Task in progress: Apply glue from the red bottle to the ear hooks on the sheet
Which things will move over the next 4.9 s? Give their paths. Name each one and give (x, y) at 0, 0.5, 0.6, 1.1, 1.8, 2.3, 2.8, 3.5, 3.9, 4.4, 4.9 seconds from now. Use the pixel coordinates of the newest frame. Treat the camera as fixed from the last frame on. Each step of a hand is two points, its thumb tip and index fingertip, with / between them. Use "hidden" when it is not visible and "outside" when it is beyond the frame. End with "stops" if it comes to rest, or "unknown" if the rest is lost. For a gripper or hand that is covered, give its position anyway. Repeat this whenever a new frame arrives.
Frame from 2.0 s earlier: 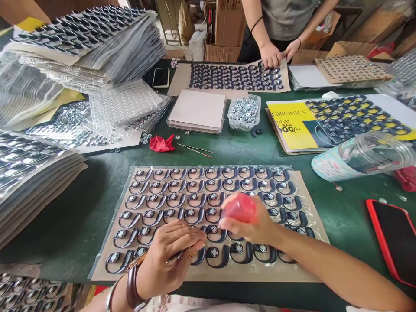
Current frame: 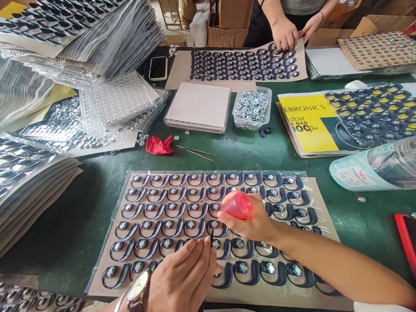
red glue bottle: (237, 206) (237, 206) (238, 207) (235, 215) (249, 183) (237, 190) (233, 192) (236, 186) (237, 186) (238, 187) (243, 183)
black tweezers: (212, 237) (210, 239) (208, 242) (176, 254) (193, 268) (210, 218) (213, 217) (213, 216) (213, 215) (211, 214) (183, 233)
left hand: (212, 271)/(217, 256) (211, 267)/(216, 252) (211, 263)/(216, 249) (196, 240)/(207, 237) (204, 259)/(214, 246) (209, 240)/(217, 227) (213, 243)/(217, 231) (212, 241)/(217, 230) (211, 242)/(217, 229) (209, 233)/(217, 225) (199, 221)/(211, 216)
right hand: (219, 215)/(227, 217) (220, 214)/(229, 218) (220, 214)/(229, 217) (215, 234)/(220, 219) (239, 185)/(237, 192) (218, 203)/(223, 193) (215, 205)/(221, 196) (219, 194)/(226, 194) (220, 192)/(228, 196) (221, 195)/(226, 196) (225, 196)/(230, 192)

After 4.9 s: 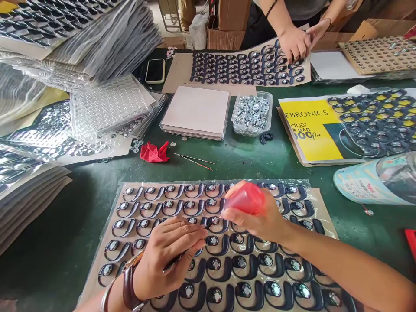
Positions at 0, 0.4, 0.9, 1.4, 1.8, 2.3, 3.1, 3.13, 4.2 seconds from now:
red glue bottle: (244, 199) (254, 178) (229, 179) (228, 187) (228, 182) (230, 179) (232, 179) (232, 179) (242, 163)
black tweezers: (177, 258) (189, 267) (193, 245) (210, 213) (210, 212) (210, 211) (208, 212) (208, 211) (187, 239)
left hand: (196, 241)/(208, 237) (199, 255)/(215, 243) (202, 235)/(210, 222) (215, 246)/(215, 230) (214, 241)/(215, 229) (214, 240)/(215, 227) (205, 239)/(213, 224) (205, 237)/(213, 223) (195, 225)/(211, 216)
right hand: (224, 215)/(230, 209) (251, 180)/(247, 192) (213, 187)/(219, 186) (210, 199)/(216, 193) (210, 191)/(218, 191) (213, 186)/(219, 189) (215, 186)/(221, 191) (215, 186)/(222, 191) (241, 168)/(240, 182)

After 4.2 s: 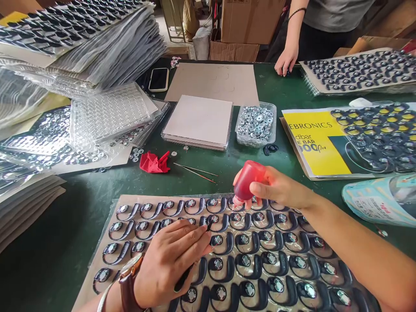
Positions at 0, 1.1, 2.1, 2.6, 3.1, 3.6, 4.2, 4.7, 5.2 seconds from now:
red glue bottle: (250, 180) (230, 184) (236, 178) (234, 179) (236, 180) (234, 185) (330, 198) (378, 276) (233, 311)
black tweezers: (189, 267) (210, 214) (210, 212) (210, 212) (192, 239) (180, 213) (190, 231) outside outside
brown sheet of ear hooks: (218, 258) (218, 258) (218, 258) (218, 258) (218, 258) (218, 258) (220, 285) (177, 281) (176, 265)
left hand: (198, 249)/(215, 239) (213, 241)/(217, 227) (211, 241)/(217, 227) (209, 241)/(216, 227) (199, 227)/(214, 220) (198, 209)/(205, 209) (201, 229)/(209, 227) outside outside
right hand: (250, 187)/(247, 201) (214, 192)/(218, 190) (221, 182)/(224, 188) (217, 184)/(223, 191) (220, 184)/(226, 194) (216, 193)/(221, 194) (327, 189)/(304, 192) (388, 258)/(354, 262) outside/(212, 300)

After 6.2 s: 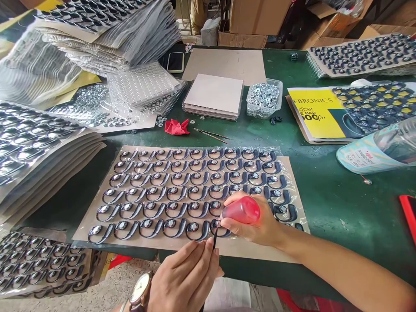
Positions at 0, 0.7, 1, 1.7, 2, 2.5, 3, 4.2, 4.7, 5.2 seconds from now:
red glue bottle: (241, 211) (245, 209) (242, 208) (248, 206) (246, 208) (270, 197) (237, 180) stops
black tweezers: (215, 237) (215, 237) (215, 238) (198, 266) (192, 267) (182, 266) (200, 242) (211, 213) (200, 236) (189, 230)
left hand: (215, 270)/(220, 256) (215, 269)/(219, 254) (214, 271)/(219, 255) (208, 258)/(219, 249) (204, 253)/(217, 244) (202, 246)/(217, 241) (211, 232)/(216, 221) (211, 232)/(217, 221) (210, 228)/(219, 218) (204, 219)/(217, 210)
right hand: (222, 224)/(226, 215) (225, 218)/(232, 220) (223, 218)/(232, 218) (227, 214)/(236, 216) (227, 217)/(234, 218) (250, 211)/(248, 205) (220, 191)/(224, 188) (221, 188)/(227, 188) (221, 186)/(226, 191) (221, 190)/(229, 193)

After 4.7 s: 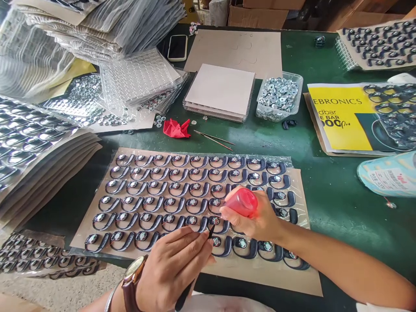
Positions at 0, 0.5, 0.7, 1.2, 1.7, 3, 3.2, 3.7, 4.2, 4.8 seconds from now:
red glue bottle: (241, 204) (241, 206) (238, 210) (258, 197) (237, 179) (237, 181) (237, 181) (238, 183) (234, 194) (243, 163)
black tweezers: (195, 270) (183, 263) (180, 245) (187, 262) (208, 220) (212, 210) (212, 210) (195, 233) (182, 212) (192, 224)
left hand: (207, 260)/(217, 248) (201, 247)/(215, 240) (200, 234)/(211, 233) (203, 251)/(214, 242) (206, 245)/(213, 229) (209, 236)/(216, 223) (209, 235)/(216, 222) (203, 227)/(214, 216) (200, 206)/(209, 203) (201, 219)/(215, 210)
right hand: (221, 210)/(227, 214) (221, 215)/(230, 216) (219, 224)/(226, 217) (244, 220)/(247, 217) (217, 190)/(225, 188) (220, 187)/(228, 191) (221, 188)/(229, 192) (221, 190)/(231, 196) (215, 209)/(219, 192) (231, 182)/(232, 175)

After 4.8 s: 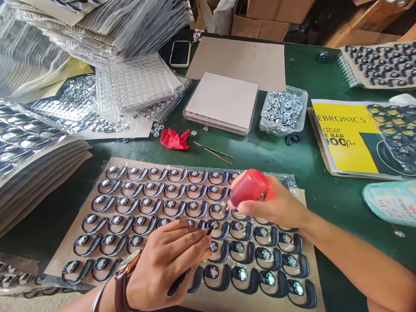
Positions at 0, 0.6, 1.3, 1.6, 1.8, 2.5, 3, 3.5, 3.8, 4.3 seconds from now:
red glue bottle: (248, 188) (239, 195) (241, 193) (245, 191) (244, 190) (245, 191) (255, 185) (248, 164) (237, 169) (236, 170)
black tweezers: (188, 263) (214, 220) (214, 218) (214, 218) (215, 217) (192, 236) (183, 222) (191, 233) (209, 197) (210, 196)
left hand: (200, 254)/(215, 243) (209, 251)/(219, 233) (213, 246)/(219, 232) (210, 247)/(219, 232) (213, 246)/(220, 232) (204, 228)/(220, 221) (203, 214)/(214, 213) (201, 224)/(214, 212) (203, 220)/(213, 208) (207, 222)/(215, 210)
right hand: (235, 212)/(236, 200) (219, 209)/(225, 199) (222, 201)/(228, 197) (224, 199)/(231, 198) (224, 199)/(230, 198) (225, 200)/(231, 200) (234, 196)/(236, 193) (229, 176)/(230, 170) (220, 177)/(224, 176) (219, 176)/(224, 176)

